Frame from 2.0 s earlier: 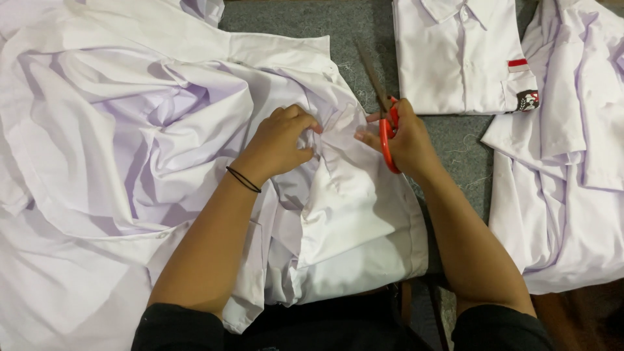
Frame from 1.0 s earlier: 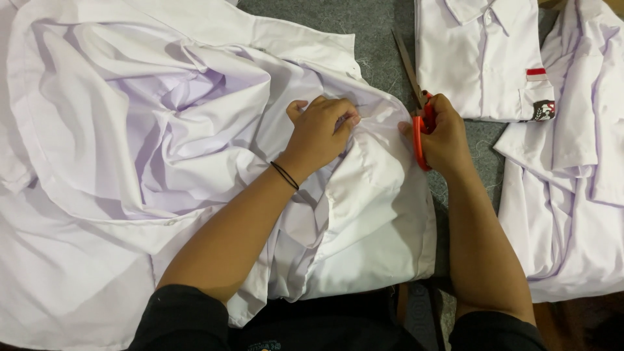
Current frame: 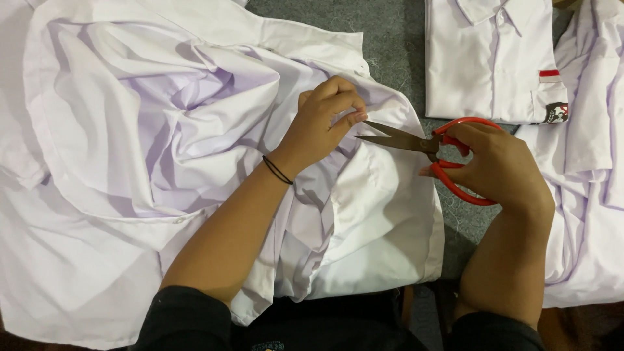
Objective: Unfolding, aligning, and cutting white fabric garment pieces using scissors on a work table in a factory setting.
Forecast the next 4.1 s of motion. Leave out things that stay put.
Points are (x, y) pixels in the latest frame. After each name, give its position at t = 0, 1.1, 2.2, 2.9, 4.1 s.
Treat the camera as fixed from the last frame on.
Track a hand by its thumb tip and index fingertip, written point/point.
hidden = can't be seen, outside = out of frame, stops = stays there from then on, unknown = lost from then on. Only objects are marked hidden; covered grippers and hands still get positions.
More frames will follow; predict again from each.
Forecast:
red-handled scissors: (431, 145) (432, 133) (470, 90) (478, 91) (461, 95)
unfolded white shirt: (238, 156) (232, 159) (250, 150) stops
left hand: (365, 113)/(362, 117) (347, 108)/(357, 116) (435, 82)/(469, 43) (436, 81)/(431, 89) (410, 107)/(399, 111)
right hand: (424, 175)/(440, 137) (428, 160)/(449, 132) (467, 108)/(478, 121) (477, 110)/(486, 117) (461, 109)/(463, 124)

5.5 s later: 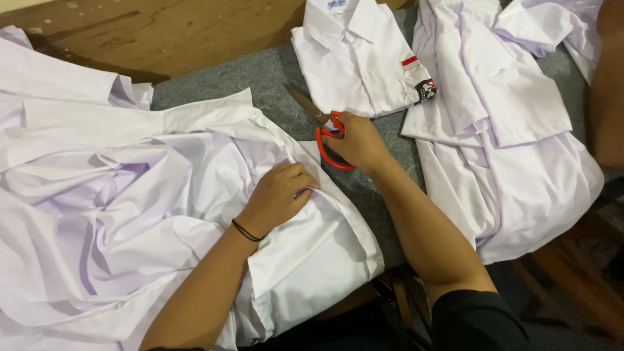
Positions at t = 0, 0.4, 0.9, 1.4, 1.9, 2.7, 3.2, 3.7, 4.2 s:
red-handled scissors: (324, 121) (315, 130) (316, 130) (316, 130) (316, 130) (316, 130) (317, 130) (328, 132) (358, 123)
left hand: (313, 189)/(315, 190) (300, 198)/(302, 201) (298, 203)/(301, 200) (303, 185)/(292, 178) (297, 181)/(297, 178) (289, 165)/(289, 165) (311, 179)/(309, 169) (308, 181)/(317, 158) (301, 171)/(307, 179)
right hand: (325, 139)/(336, 129) (317, 150)/(331, 135) (302, 170)/(306, 166) (303, 161)/(303, 157) (302, 156)/(301, 153) (315, 145)/(315, 142) (325, 154)/(334, 134) (333, 149)/(346, 132) (361, 143)/(371, 122)

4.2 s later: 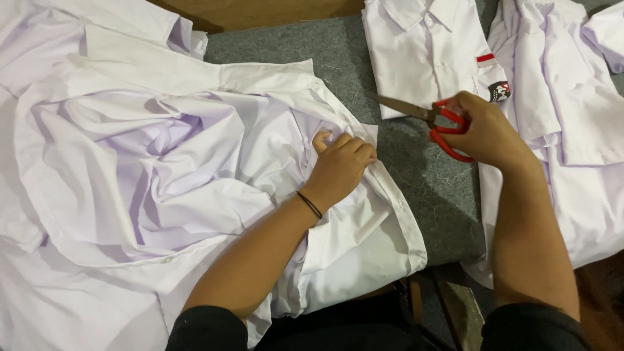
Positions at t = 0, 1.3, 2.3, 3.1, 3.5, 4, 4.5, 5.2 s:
red-handled scissors: (430, 115) (441, 162) (428, 158) (451, 162) (445, 169) (433, 171) (423, 179) (426, 184)
left hand: (360, 154)/(366, 164) (357, 152)/(355, 169) (345, 157)/(359, 161) (368, 159)/(361, 170) (345, 157)/(364, 160) (338, 162)/(367, 160) (343, 157)/(365, 161) (343, 154)/(364, 159)
right hand: (434, 136)/(448, 116) (456, 182)/(450, 154) (438, 175)/(433, 147) (466, 181)/(461, 156) (459, 190)/(456, 160) (439, 189)/(449, 164) (425, 195)/(445, 179) (429, 202)/(458, 192)

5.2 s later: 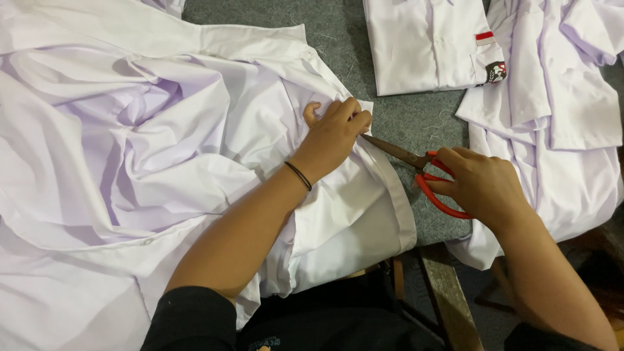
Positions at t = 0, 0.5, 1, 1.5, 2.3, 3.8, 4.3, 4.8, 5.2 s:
red-handled scissors: (420, 163) (449, 123) (437, 143) (432, 157) (427, 154) (434, 53) (416, 50) stops
left hand: (338, 129)/(359, 135) (355, 139)/(366, 134) (362, 132)/(362, 139) (357, 128)/(363, 135) (350, 130)/(361, 137) (324, 93)/(316, 54) (333, 96)/(333, 90) (327, 86)/(327, 91) (324, 89)/(328, 88)
right hand: (423, 181)/(452, 171) (441, 148)/(468, 131) (437, 165)/(449, 139) (432, 180)/(450, 155) (428, 172)/(460, 161) (445, 51)/(412, 74) (428, 53)/(396, 65) stops

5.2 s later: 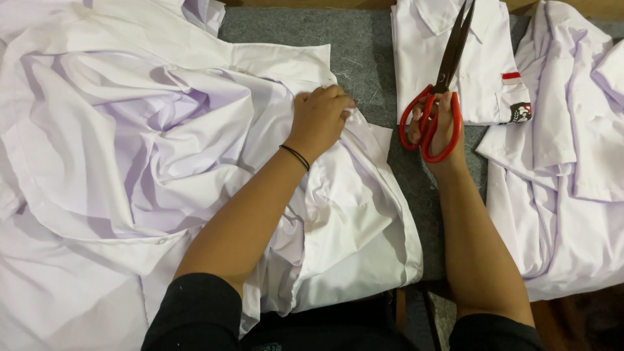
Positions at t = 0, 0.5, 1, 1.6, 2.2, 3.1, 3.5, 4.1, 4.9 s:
red-handled scissors: (440, 87) (438, 87) (438, 88) (424, 112) (422, 137) stops
left hand: (345, 112)/(349, 111) (347, 113)/(350, 116) (353, 117)/(354, 114) (345, 108)/(355, 110) (341, 108)/(350, 115) (326, 111)/(345, 110) (341, 113)/(352, 114) (340, 109)/(348, 112) (348, 111)/(355, 117)
right hand: (453, 90)/(419, 97) (447, 91)/(415, 97) (447, 95)/(417, 101) (415, 137)/(437, 120) (422, 156)/(435, 136) stops

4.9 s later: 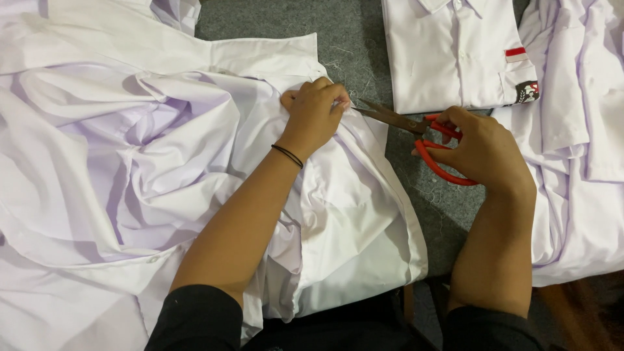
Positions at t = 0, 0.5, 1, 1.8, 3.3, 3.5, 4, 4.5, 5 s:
red-handled scissors: (418, 128) (411, 126) (411, 125) (406, 123) (422, 93) (411, 101) (402, 107) (394, 99) (391, 104)
left hand: (339, 105)/(347, 111) (333, 100)/(344, 105) (330, 101)/(345, 106) (322, 107)/(345, 108) (312, 87)/(311, 71) (319, 82)/(314, 81) (341, 117)/(342, 94) (321, 120)/(332, 92) (363, 164)/(372, 143)
right hand: (419, 150)/(436, 126) (414, 150)/(430, 125) (419, 145)/(438, 124) (412, 147)/(433, 122) (416, 120)/(430, 102) (411, 130)/(428, 111) (403, 131)/(423, 112) (396, 126)/(414, 100) (396, 125)/(403, 105)

